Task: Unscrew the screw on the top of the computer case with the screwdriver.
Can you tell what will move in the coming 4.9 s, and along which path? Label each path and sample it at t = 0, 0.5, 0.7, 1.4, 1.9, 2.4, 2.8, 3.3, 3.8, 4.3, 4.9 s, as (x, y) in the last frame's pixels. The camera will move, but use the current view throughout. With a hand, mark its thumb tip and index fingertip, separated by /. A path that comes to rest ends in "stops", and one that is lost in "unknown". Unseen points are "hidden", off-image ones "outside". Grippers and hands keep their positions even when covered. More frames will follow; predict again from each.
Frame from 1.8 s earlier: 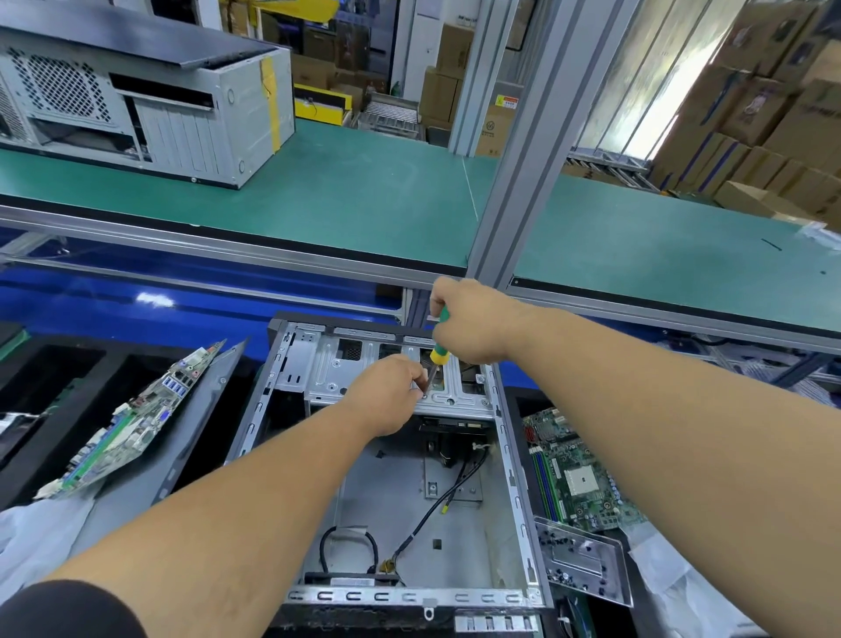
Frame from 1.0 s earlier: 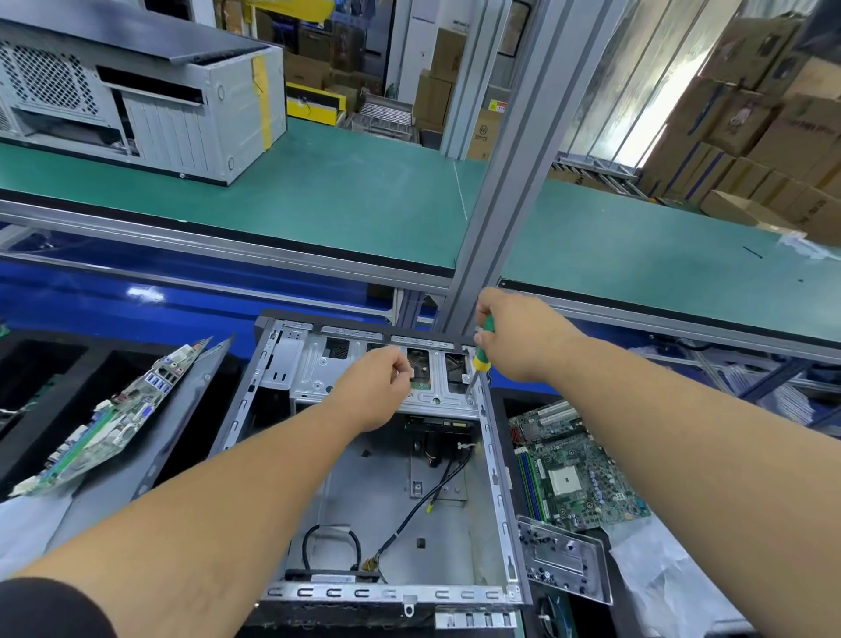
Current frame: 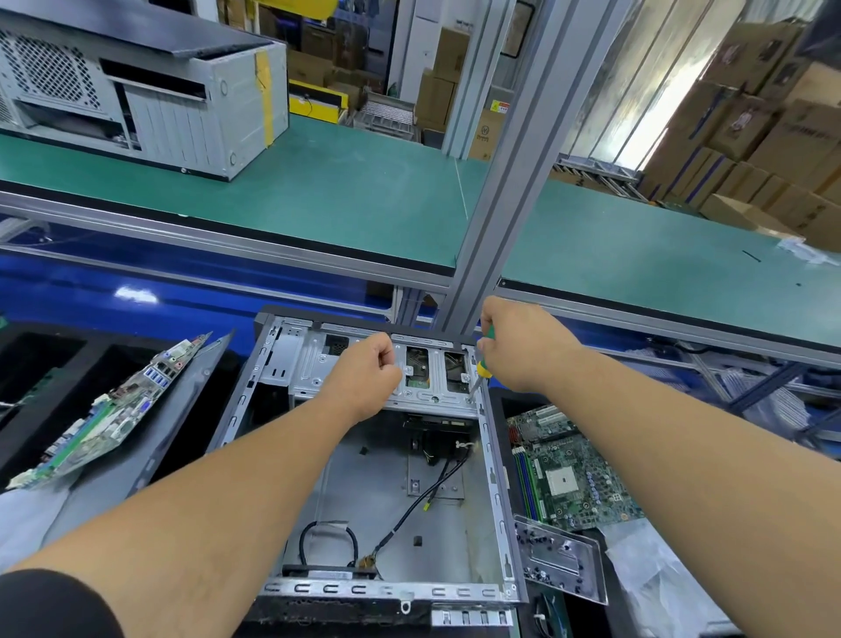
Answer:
right hand: (484, 337)/(491, 332) (503, 315)/(507, 331) (494, 341)/(486, 332) (488, 329)/(504, 327) (501, 337)/(491, 326) (503, 342)/(495, 335) (500, 346)/(498, 328) (495, 337)/(507, 324) (507, 342)/(501, 331) (496, 332)/(503, 331) (500, 340)/(503, 339)

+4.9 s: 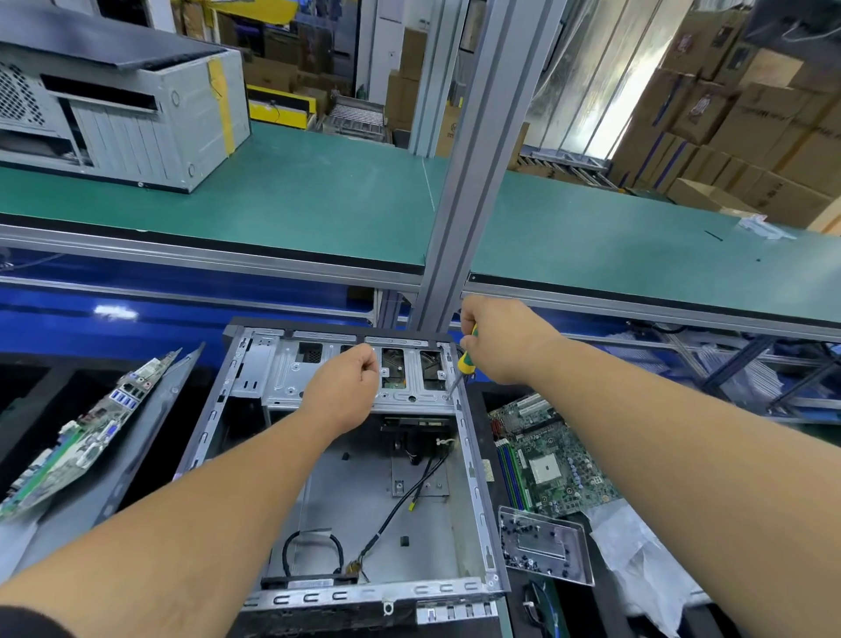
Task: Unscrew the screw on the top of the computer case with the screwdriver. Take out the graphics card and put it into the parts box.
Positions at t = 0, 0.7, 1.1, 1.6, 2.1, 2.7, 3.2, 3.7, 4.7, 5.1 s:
green and yellow screwdriver: (467, 362) (465, 363) (469, 357) (470, 353) (492, 413) (656, 597) (587, 603) (596, 588) (623, 589) (573, 479)
left hand: (355, 376)/(369, 383) (355, 374)/(370, 381) (355, 375)/(369, 383) (357, 375)/(397, 391) (406, 399)/(419, 406) (542, 542)/(562, 515) (532, 526)/(554, 523) (554, 540)/(564, 534) (556, 484)/(577, 483) (457, 415)/(469, 413)
right hand: (468, 333)/(472, 333) (466, 336)/(471, 334) (475, 330)/(479, 329) (499, 329)/(503, 335) (524, 402)/(529, 401) (630, 615)/(614, 569) (575, 614)/(567, 565) (587, 606)/(574, 563) (609, 606)/(597, 553) (535, 494)/(534, 457)

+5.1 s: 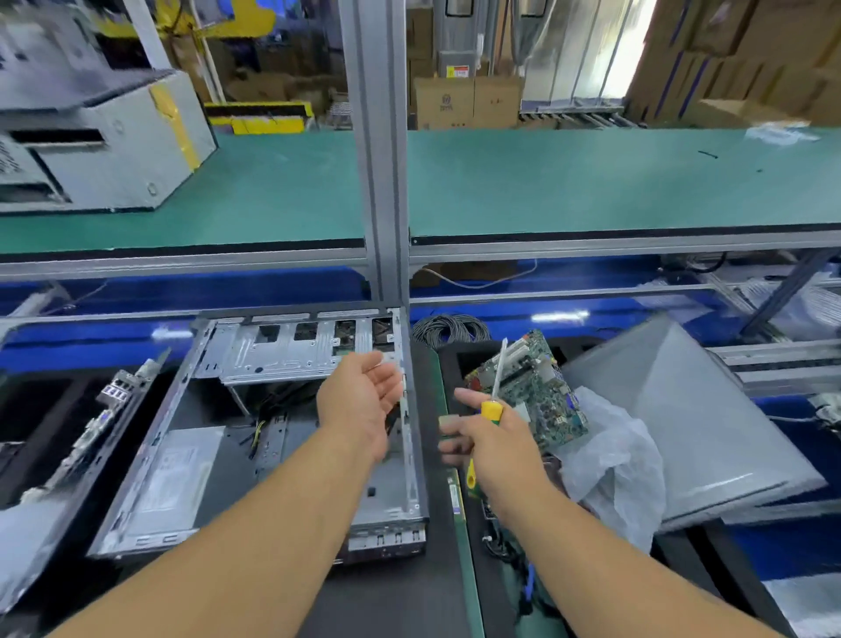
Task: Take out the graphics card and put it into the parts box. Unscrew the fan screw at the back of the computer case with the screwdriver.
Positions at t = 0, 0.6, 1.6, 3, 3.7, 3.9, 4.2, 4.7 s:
green and yellow screwdriver: (491, 412) (408, 417) (366, 414) (840, 595) (760, 551) (637, 502) (420, 465) (190, 558)
graphics card (black unit with green circuit board): (364, 383) (366, 386) (301, 438) (835, 596) (814, 604) (806, 607) hidden hidden
left hand: (373, 365)/(387, 363) (347, 385)/(356, 392) (308, 436)/(316, 442) (803, 558)/(817, 581) (702, 508)/(705, 513) (624, 458)/(640, 476) (398, 418)/(420, 409) (179, 587)/(184, 572)
right hand: (455, 429)/(453, 396) (379, 421)/(377, 402) (352, 442)/(339, 407) (808, 611)/(836, 628) (731, 535)/(729, 554) (629, 473)/(618, 481) (412, 417)/(389, 418) (202, 505)/(206, 536)

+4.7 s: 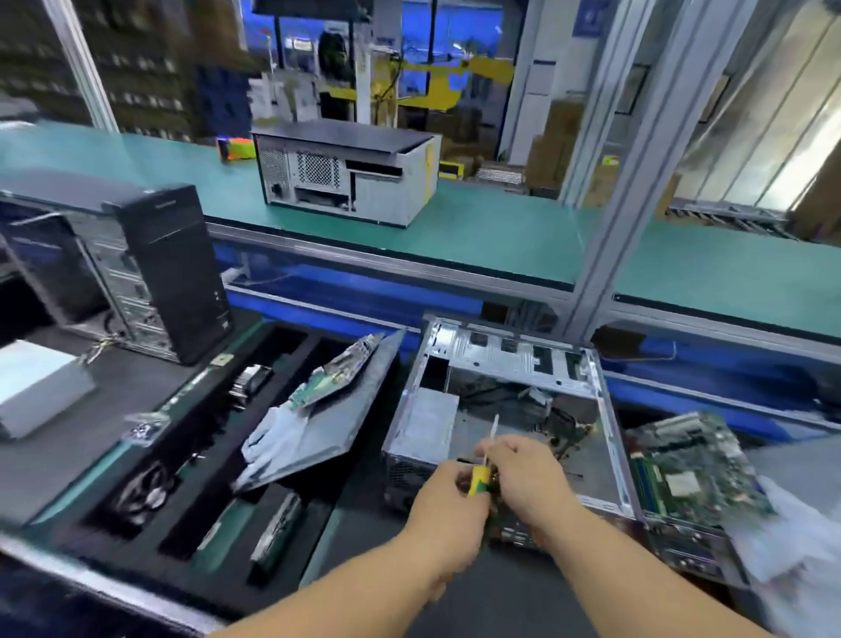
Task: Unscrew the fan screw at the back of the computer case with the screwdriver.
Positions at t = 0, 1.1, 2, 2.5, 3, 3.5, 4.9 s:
green and yellow screwdriver: (481, 476) (450, 551) (440, 550) (439, 553) (442, 551) (444, 546) (441, 552)
left hand: (482, 491)/(490, 481) (458, 583)/(453, 580) (458, 589)/(427, 574) (457, 590)/(425, 574) (460, 585)/(426, 573) (462, 574)/(430, 572) (427, 545)/(459, 591)
right hand: (485, 443)/(481, 468) (453, 506)/(436, 515) (453, 505)/(429, 509) (451, 504)/(428, 509) (453, 505)/(429, 508) (456, 502)/(430, 505) (454, 482)/(431, 495)

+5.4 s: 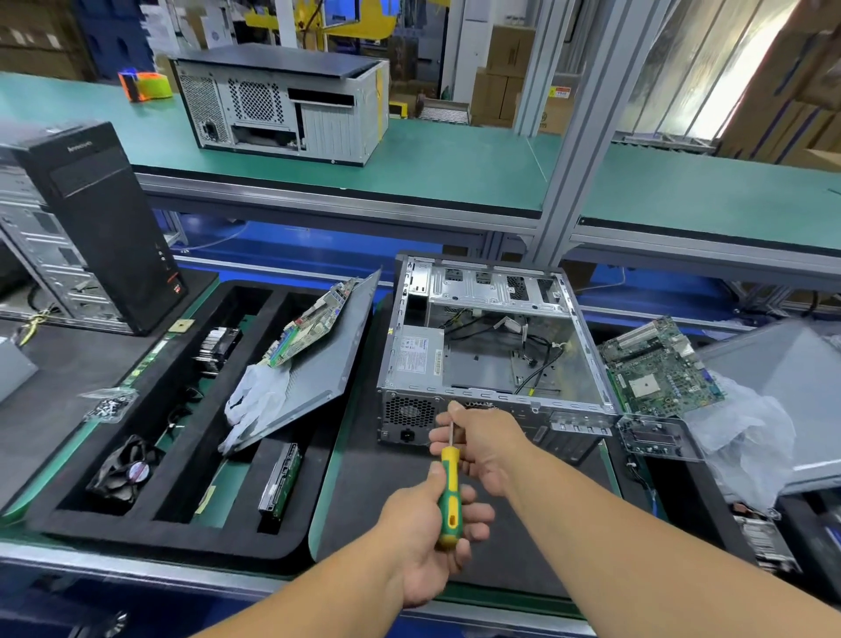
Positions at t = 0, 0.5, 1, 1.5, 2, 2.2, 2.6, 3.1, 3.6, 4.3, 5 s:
green and yellow screwdriver: (451, 471) (448, 467) (452, 469) (447, 465) (449, 466) (446, 469) (447, 492) (443, 490) (442, 491) (443, 493) (446, 497)
left hand: (440, 463)/(473, 499) (454, 470)/(461, 496) (467, 478)/(465, 497) (462, 469)/(458, 490) (465, 476)/(461, 490) (455, 478)/(457, 492) (446, 502)/(453, 512) (441, 520)/(451, 510) (444, 520)/(443, 503) (446, 514)/(447, 509) (437, 505)/(460, 525)
right hand: (449, 405)/(437, 422) (445, 408)/(436, 427) (440, 408)/(440, 421) (454, 412)/(429, 415) (439, 408)/(441, 418) (444, 406)/(439, 410) (498, 445)/(497, 447) (441, 451)/(440, 454) (441, 454)/(434, 450) (445, 459)/(431, 457) (442, 447)/(431, 462)

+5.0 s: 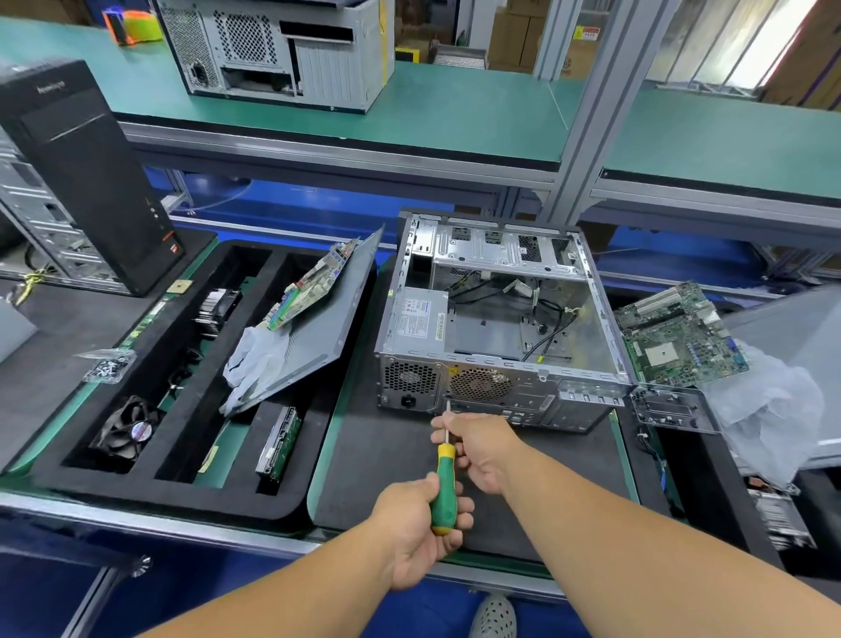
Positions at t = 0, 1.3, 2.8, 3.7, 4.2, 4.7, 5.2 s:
left hand: (436, 472)/(460, 492) (453, 497)/(435, 503) (455, 483)/(449, 502) (422, 484)/(466, 506) (432, 480)/(461, 505) (421, 483)/(459, 507) (429, 485)/(471, 515)

